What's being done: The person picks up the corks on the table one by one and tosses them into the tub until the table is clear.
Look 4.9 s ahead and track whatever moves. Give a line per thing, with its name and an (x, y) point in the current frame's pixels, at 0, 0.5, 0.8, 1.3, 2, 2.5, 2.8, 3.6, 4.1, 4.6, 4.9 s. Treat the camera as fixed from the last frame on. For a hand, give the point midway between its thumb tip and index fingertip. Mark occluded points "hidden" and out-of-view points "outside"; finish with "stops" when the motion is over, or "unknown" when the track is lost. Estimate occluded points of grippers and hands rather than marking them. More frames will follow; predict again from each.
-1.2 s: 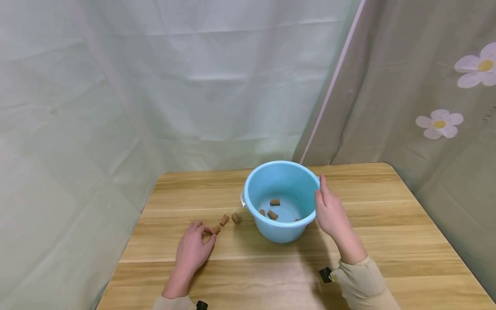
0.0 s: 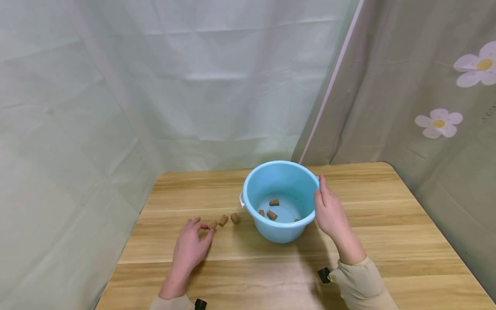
brown cork: (212, 225) (213, 221) (214, 220) (215, 218) (222, 213) (226, 209) (229, 204) (245, 199) (256, 201) (268, 198) (276, 197)
left hand: (201, 231) (201, 228) (201, 226) (203, 224) (210, 219) (214, 215) (217, 210) (233, 203) (244, 205) (255, 202) (262, 200)

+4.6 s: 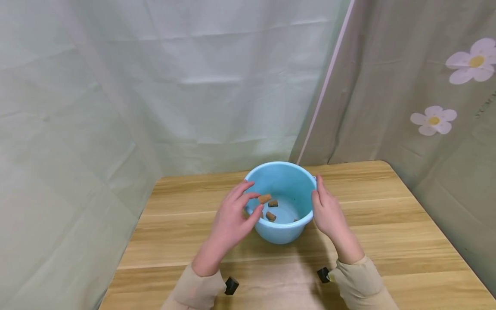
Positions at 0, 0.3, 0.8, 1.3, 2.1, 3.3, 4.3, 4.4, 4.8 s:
brown cork: (264, 198) (273, 196) (275, 199) stops
left hand: (253, 203) (260, 200) (264, 199) (260, 199) (252, 197) (214, 204) (201, 222) stops

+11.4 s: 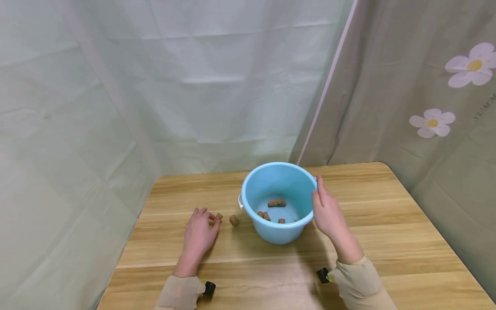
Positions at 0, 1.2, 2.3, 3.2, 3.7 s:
brown cork: (218, 217) (217, 210) (225, 194) (245, 192) (251, 192)
left hand: (207, 222) (207, 214) (216, 197) (235, 196) (240, 196)

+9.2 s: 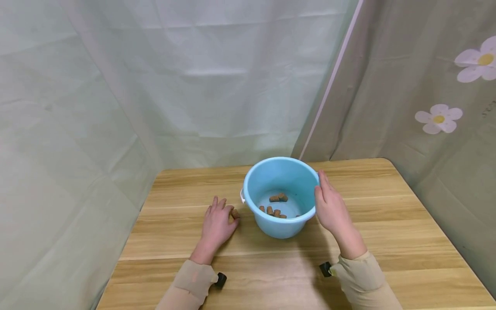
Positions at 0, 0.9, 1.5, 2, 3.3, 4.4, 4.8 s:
brown cork: (235, 214) (233, 213) (229, 202) (228, 192) (233, 186) (264, 187) (277, 188)
left hand: (226, 216) (226, 218) (221, 206) (220, 195) (226, 189) (258, 189) (270, 191)

